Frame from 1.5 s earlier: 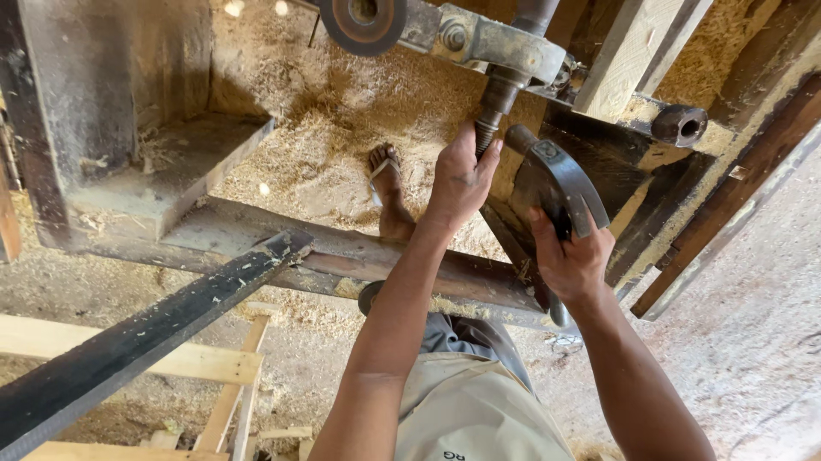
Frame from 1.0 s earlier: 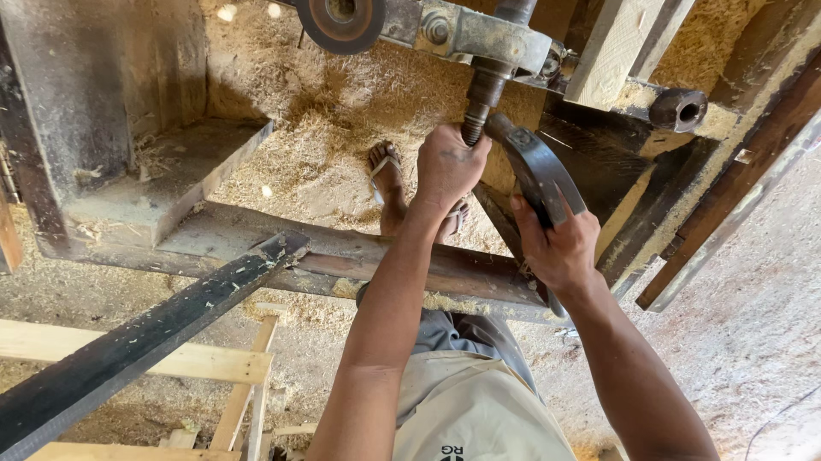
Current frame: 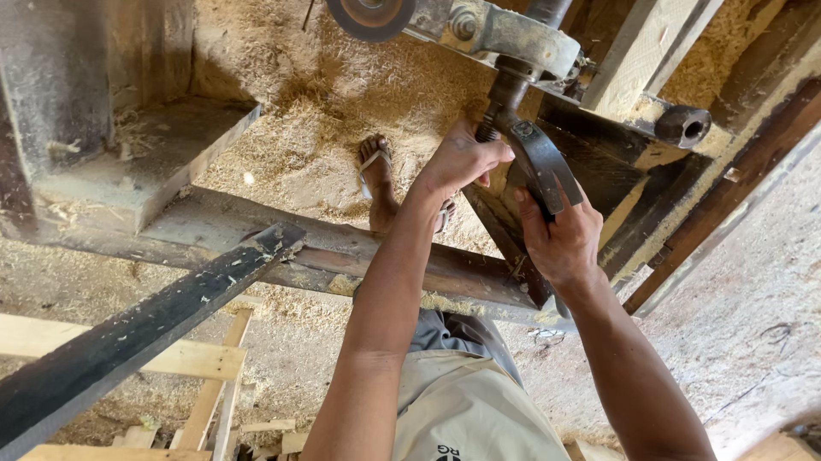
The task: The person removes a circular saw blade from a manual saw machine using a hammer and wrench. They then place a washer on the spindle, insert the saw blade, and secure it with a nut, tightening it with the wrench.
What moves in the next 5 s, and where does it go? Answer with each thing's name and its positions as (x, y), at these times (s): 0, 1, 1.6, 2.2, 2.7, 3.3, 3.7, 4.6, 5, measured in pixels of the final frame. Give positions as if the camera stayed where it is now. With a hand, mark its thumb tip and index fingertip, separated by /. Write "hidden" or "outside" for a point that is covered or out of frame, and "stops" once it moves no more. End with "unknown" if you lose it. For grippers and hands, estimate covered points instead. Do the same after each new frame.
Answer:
claw hammer: (544, 187) (548, 187) (550, 187) (590, 207) (582, 212) (553, 187) stops
left hand: (513, 155)/(503, 144) (509, 154)/(496, 157) (496, 152)/(480, 162) (513, 153)/(498, 156) (497, 134)/(476, 153) (500, 140)/(490, 157) (502, 142)/(492, 159) (515, 152)/(510, 142) (514, 155)/(506, 153)
right hand: (522, 191)/(533, 171) (525, 192)/(531, 176) (525, 193)/(535, 186) (561, 207)/(573, 201) (555, 210)/(565, 199) (526, 191)/(538, 175) (524, 190)/(537, 169) (528, 194)/(544, 175) (528, 191)/(540, 177)

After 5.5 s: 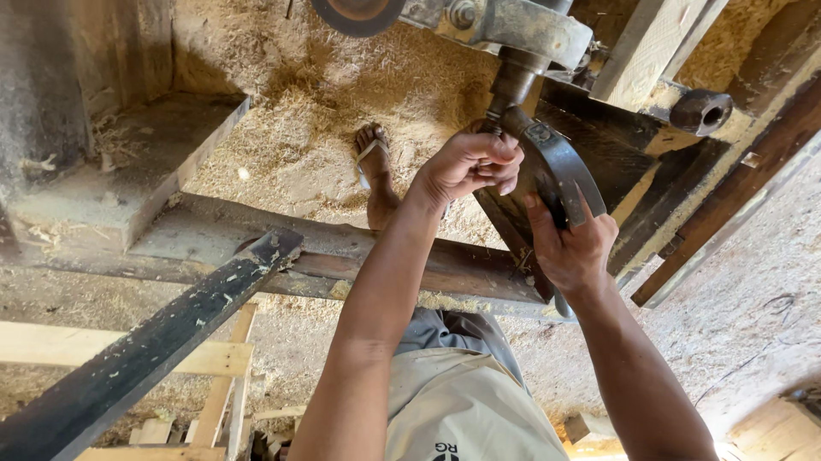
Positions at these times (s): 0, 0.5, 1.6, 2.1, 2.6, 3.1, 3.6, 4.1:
claw hammer: (563, 190) (616, 198) (576, 191) (561, 186) (559, 190) (562, 189) (588, 189) (567, 187)
left hand: (512, 155)/(493, 155) (514, 154)/(497, 154) (517, 141)/(513, 146) (514, 143)/(512, 141) (514, 149)/(510, 149) (512, 146)/(517, 138) (505, 142)/(491, 151) (498, 143)/(486, 156)
right hand: (535, 195)/(544, 182) (584, 205)/(598, 189) (549, 195)/(557, 184) (534, 191)/(546, 175) (530, 197)/(542, 182) (530, 193)/(540, 183) (555, 195)/(568, 188) (537, 193)/(547, 184)

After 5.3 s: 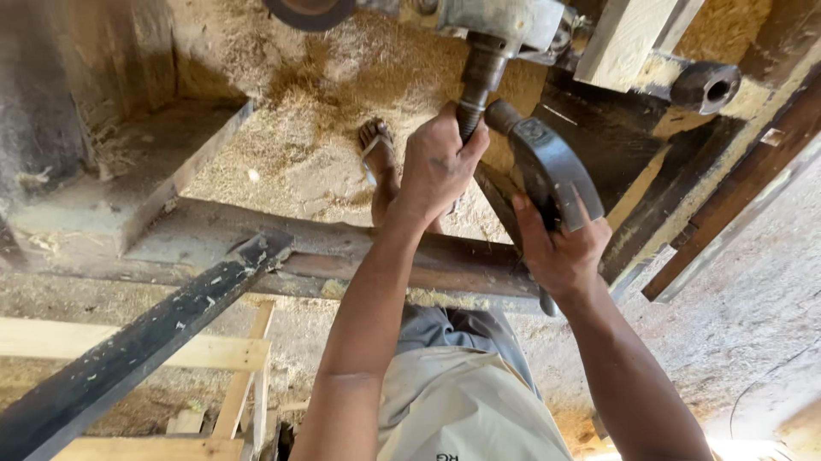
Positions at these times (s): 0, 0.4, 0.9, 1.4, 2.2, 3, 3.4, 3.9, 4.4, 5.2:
claw hammer: (554, 188) (542, 178) (545, 181) (570, 184) (565, 189) (616, 236) (622, 246) (608, 245) (599, 238) (560, 192)
left hand: (485, 118)/(472, 124) (491, 132)/(493, 136) (490, 137)/(488, 143) (479, 135)/(475, 146) (490, 128)/(483, 140) (493, 104)/(464, 106) (495, 98)/(468, 90) (481, 109)/(459, 103) (476, 121)/(480, 109) (479, 128)/(459, 130)
right hand: (525, 189)/(541, 174) (516, 187)/(527, 173) (518, 186)/(530, 172) (534, 186)/(548, 178) (535, 197)/(544, 188) (588, 236)/(606, 215) (591, 246)/(609, 226) (581, 248)/(599, 230) (568, 243)/(588, 221) (535, 200)/(543, 184)

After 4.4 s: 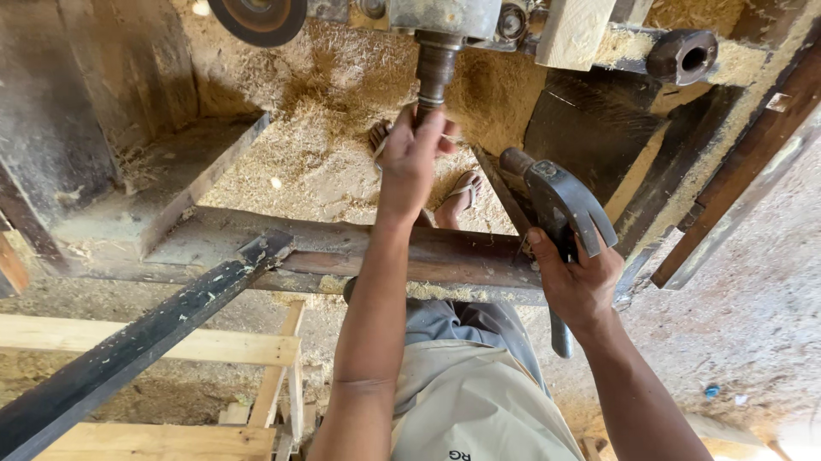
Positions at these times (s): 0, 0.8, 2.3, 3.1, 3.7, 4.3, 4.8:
claw hammer: (567, 222) (544, 177) (542, 157) (548, 154) (624, 220) (604, 300) (586, 297)
small metal ring washer: (431, 101) (431, 101) (431, 101) (431, 101) (435, 100) (422, 155) (501, 338)
left hand: (437, 114)/(445, 102) (448, 121)/(433, 124) (447, 119)/(422, 110) (441, 120)/(426, 119) (464, 97)/(428, 95) (437, 137)/(424, 145) (525, 360)/(526, 333)
right hand: (537, 228)/(555, 205) (500, 188)/(508, 171) (481, 174)/(491, 149) (488, 172)/(498, 154) (576, 229)/(588, 215) (590, 309)/(603, 298) (596, 349)/(615, 327)

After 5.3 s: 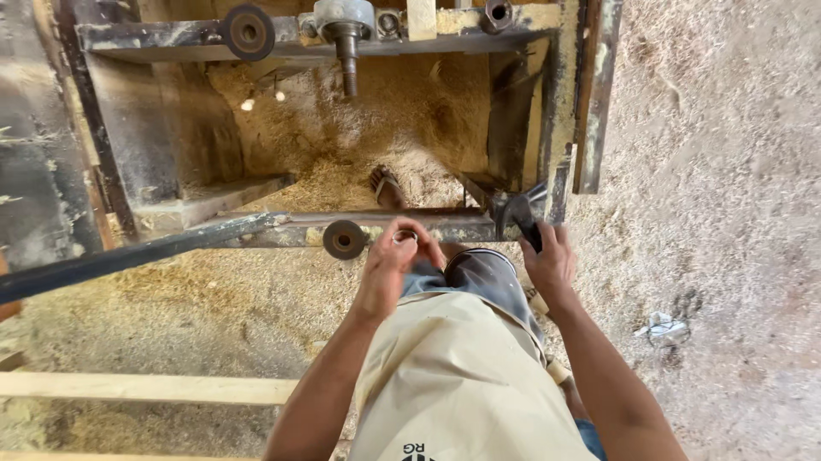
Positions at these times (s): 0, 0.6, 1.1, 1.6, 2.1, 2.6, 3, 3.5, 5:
claw hammer: (526, 224) (526, 223) (538, 242) (538, 242) (538, 242) (538, 242) hidden hidden hidden
small metal ring washer: (405, 237) (445, 270) (405, 245) (393, 258) (461, 331) outside outside hidden outside
left hand: (414, 242)/(426, 241) (432, 258)/(474, 294) (389, 222)/(425, 274) (376, 258)/(384, 256) (455, 339)/(455, 340) outside outside outside outside
right hand: (523, 241)/(539, 224) (546, 231)/(545, 231) (416, 247)/(408, 247) (410, 261)/(398, 264) (469, 340)/(455, 335) outside outside outside outside

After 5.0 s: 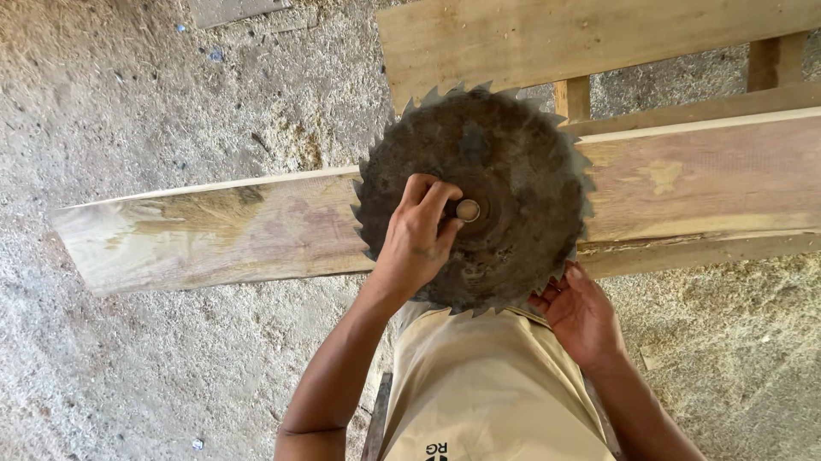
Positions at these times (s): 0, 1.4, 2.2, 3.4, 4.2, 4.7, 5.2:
left hand: (458, 222)/(456, 192) (469, 201)/(463, 171) (450, 213)/(432, 180) (471, 217)/(445, 193) (470, 226)/(448, 197) (471, 217)/(456, 198) (415, 246)/(400, 253)
right hand: (577, 273)/(556, 262) (472, 210)/(474, 207) (477, 223)/(470, 199) (518, 210)/(516, 190) (522, 216)/(525, 204) (478, 212)/(492, 201) (567, 199)/(585, 202)

